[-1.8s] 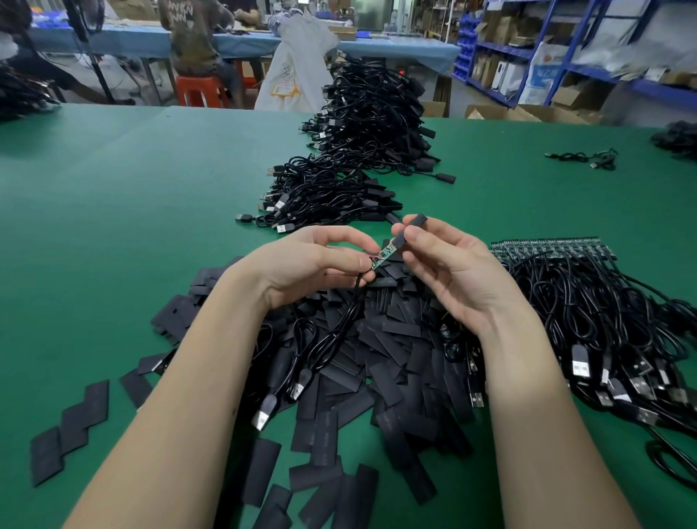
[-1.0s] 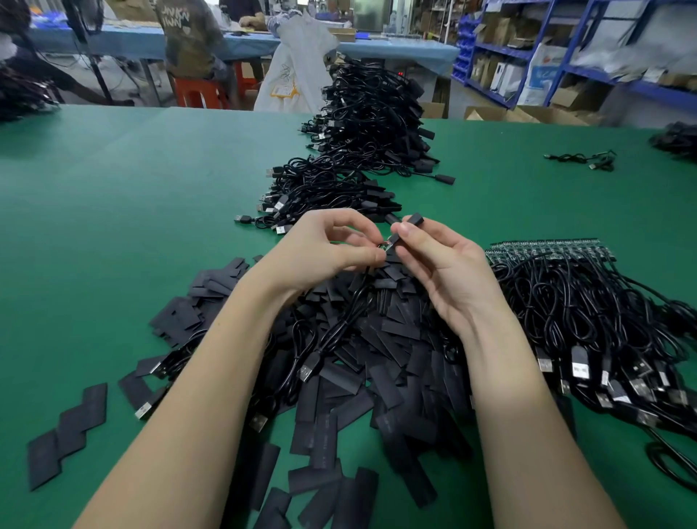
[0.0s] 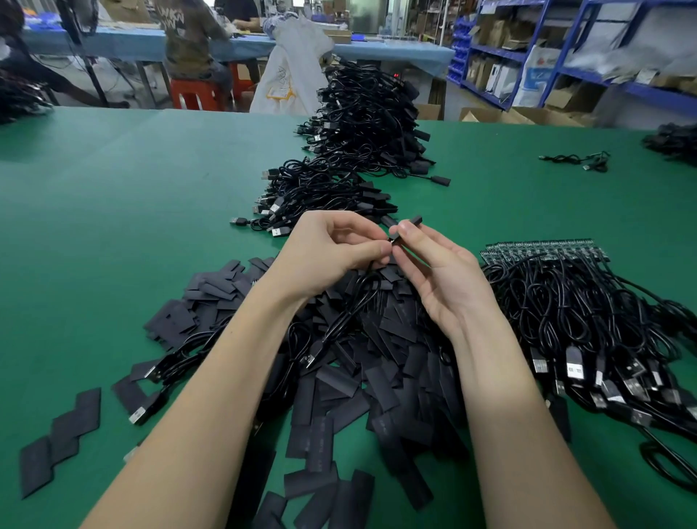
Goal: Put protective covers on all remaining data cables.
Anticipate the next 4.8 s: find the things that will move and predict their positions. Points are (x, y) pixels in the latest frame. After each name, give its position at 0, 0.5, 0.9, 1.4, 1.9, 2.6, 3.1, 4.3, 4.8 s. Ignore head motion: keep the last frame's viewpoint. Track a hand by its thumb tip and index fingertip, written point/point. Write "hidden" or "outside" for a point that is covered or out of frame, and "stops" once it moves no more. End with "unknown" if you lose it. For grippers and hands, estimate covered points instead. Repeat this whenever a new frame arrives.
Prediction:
black USB cable with circuit board: (348, 309) (348, 307) (349, 307) (349, 307) (374, 245) hidden hidden hidden hidden
flat black protective sleeve: (406, 229) (403, 226) (399, 226) (401, 229) (423, 204) hidden hidden hidden hidden
bunch of black cables joined by a circuit board strip: (267, 364) (267, 364) (267, 364) (267, 364) (267, 364) (267, 364) (267, 364) (281, 349) (284, 350)
left hand: (388, 249)/(383, 242) (384, 252)/(381, 247) (383, 253)/(379, 248) (386, 247)/(382, 245) (386, 242)/(384, 248) (339, 167)/(335, 159) (350, 219)/(353, 226) (331, 203)/(323, 261) (345, 209)/(318, 253)
right hand: (400, 226)/(394, 226) (396, 222)/(403, 204) (389, 223)/(399, 206) (392, 225)/(403, 209) (449, 204)/(448, 207) (423, 213)/(403, 222) (399, 229)/(388, 230) (327, 254)/(332, 251) (329, 260)/(333, 259)

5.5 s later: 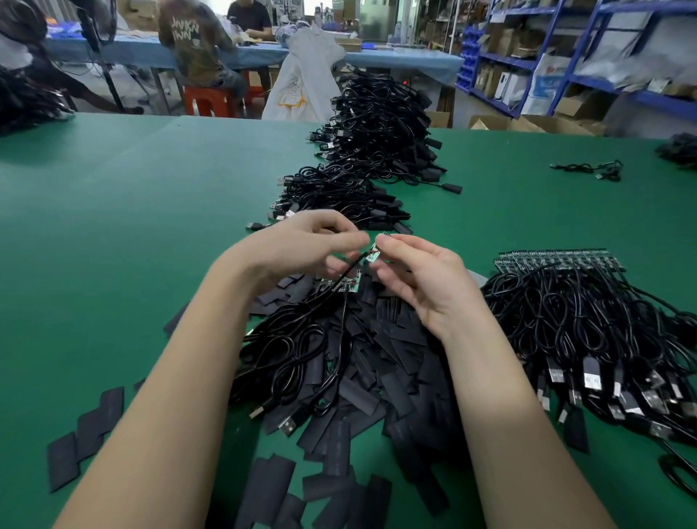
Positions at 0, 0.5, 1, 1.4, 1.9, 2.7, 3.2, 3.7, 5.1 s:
flat black protective sleeve: hidden (384, 290) (379, 267) (375, 258) (402, 242) stops
left hand: (367, 237)/(361, 247) (351, 257)/(352, 257) (370, 263)/(369, 267) (364, 267)/(365, 264) (370, 263)/(369, 260) (371, 277)/(375, 274) (371, 278)/(369, 265) (372, 275)/(366, 272) (374, 264)/(377, 257)
right hand: (373, 239)/(377, 239) (367, 299)/(365, 276) (372, 261)/(381, 253) (366, 267)/(374, 250) (394, 249)/(399, 238) (402, 254)/(391, 240) (398, 253)/(391, 243) (392, 252)/(385, 245) (397, 243)/(391, 242)

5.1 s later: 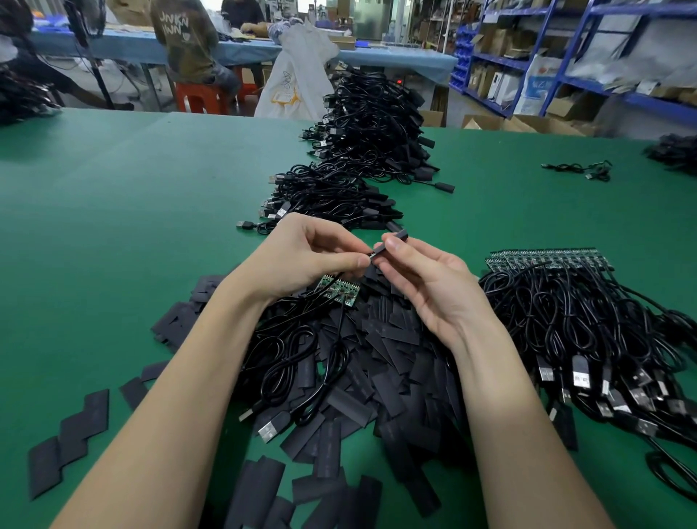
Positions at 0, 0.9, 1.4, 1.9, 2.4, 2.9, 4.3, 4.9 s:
bunch of black cables joined by a circuit board strip: (285, 351) (285, 351) (285, 351) (285, 351) (301, 337) (319, 337) (320, 341) (300, 330)
black USB cable with circuit board: (292, 311) (292, 310) (294, 308) (293, 309) (304, 292) (307, 269) (308, 174) (308, 174)
flat black protective sleeve: (389, 243) (387, 242) (381, 235) (379, 237) (363, 197) (347, 179) hidden hidden
left hand: (365, 263)/(369, 256) (368, 260)/(362, 255) (367, 256)/(358, 252) (365, 253)/(358, 255) (349, 220)/(347, 218) (335, 203)/(333, 200) (377, 252)/(378, 259) (360, 245)/(365, 251)
right hand: (388, 242)/(382, 241) (382, 245)/(376, 244) (377, 236)/(384, 217) (375, 235)/(383, 218) (335, 278)/(341, 252) (375, 268)/(377, 262) (372, 266)/(374, 254) (353, 255)/(358, 252)

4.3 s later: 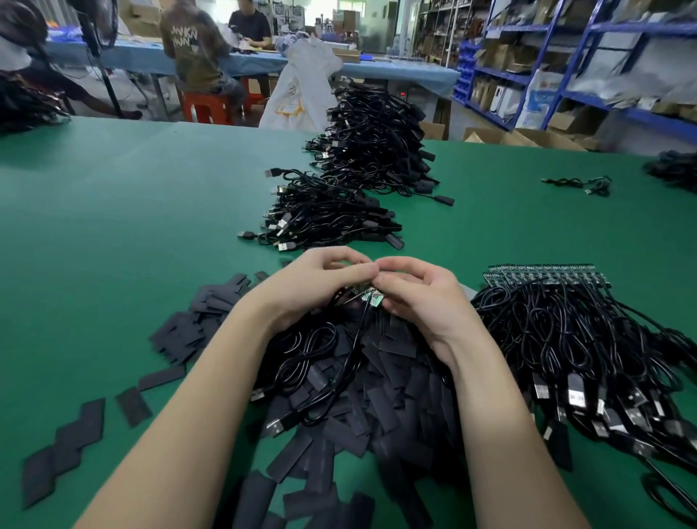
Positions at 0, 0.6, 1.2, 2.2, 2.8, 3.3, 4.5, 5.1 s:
bunch of black cables joined by a circuit board strip: (316, 354) (297, 343) (293, 348) (275, 350) stops
flat black protective sleeve: hidden hidden hidden hidden (391, 300) (383, 280) (412, 255) (404, 252)
left hand: (375, 266)/(376, 273) (358, 259)/(362, 265) (357, 251)/(355, 259) (350, 286)/(348, 276) (356, 286)/(354, 279) (373, 286)/(369, 281) stops
right hand: (370, 280)/(372, 268) (350, 269)/(356, 267) (351, 266)/(351, 262) (385, 328)/(361, 313) (392, 302)/(393, 296) (381, 293)/(384, 287) (410, 258)/(414, 248) (405, 256)/(402, 243)

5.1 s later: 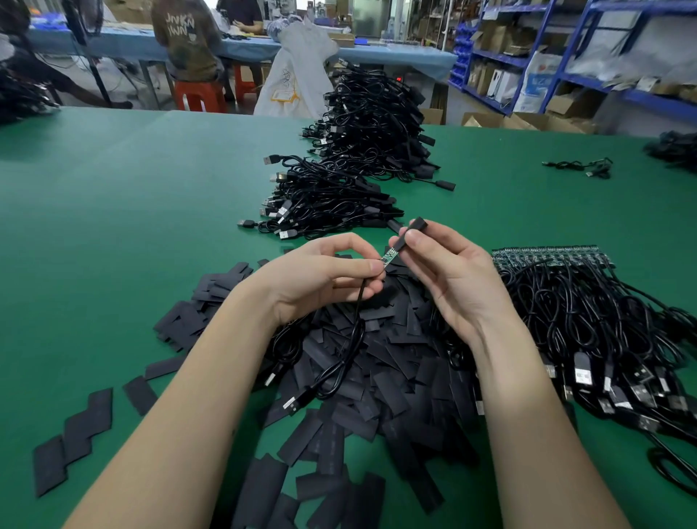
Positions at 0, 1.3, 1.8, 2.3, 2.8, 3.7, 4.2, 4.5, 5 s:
black USB cable with circuit board: (347, 349) (335, 346) (334, 345) (335, 341) (332, 325) (333, 324) (337, 320) (340, 319) (343, 319)
flat black protective sleeve: (409, 235) (397, 233) (395, 234) (379, 243) (378, 239) (389, 232) stops
left hand: (384, 270)/(378, 262) (365, 262)/(361, 256) (364, 262)/(360, 255) (365, 269)/(358, 253) (349, 260)/(346, 254) (361, 257)/(358, 252) (369, 250)/(367, 242) (373, 249)/(365, 248) (370, 252)/(364, 248)
right hand: (411, 238)/(407, 226) (397, 235)/(397, 224) (396, 240)/(397, 224) (376, 246)/(380, 238) (374, 238)/(377, 235) (388, 233)/(389, 226) (388, 231)/(394, 218) (381, 230)/(390, 211) (376, 232)/(386, 217)

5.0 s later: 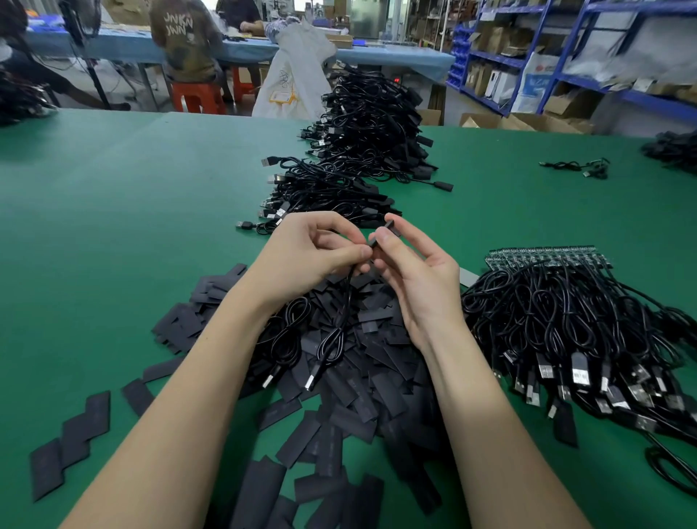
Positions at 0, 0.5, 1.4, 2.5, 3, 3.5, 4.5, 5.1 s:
bunch of black cables joined by a circuit board strip: (280, 336) (280, 336) (280, 336) (281, 332) (284, 324) (285, 321) (276, 313) (259, 325)
black USB cable with circuit board: (341, 321) (342, 320) (335, 185) hidden hidden hidden hidden hidden
black USB cable with circuit board: hidden hidden hidden hidden hidden hidden (317, 303) (324, 335)
left hand: (367, 253)/(362, 249) (370, 253)/(366, 248) (344, 155)/(355, 158) (312, 264)/(305, 256) (336, 262)/(329, 251) (346, 252)/(353, 253) (304, 235)/(293, 241) (328, 257)/(331, 248)
right hand: (374, 234)/(383, 218) (377, 235)/(388, 220) (414, 230)/(407, 229) (382, 244)/(375, 243) (353, 255)/(354, 252) (338, 251)/(342, 252) (359, 248)/(361, 247) (323, 251)/(326, 247)

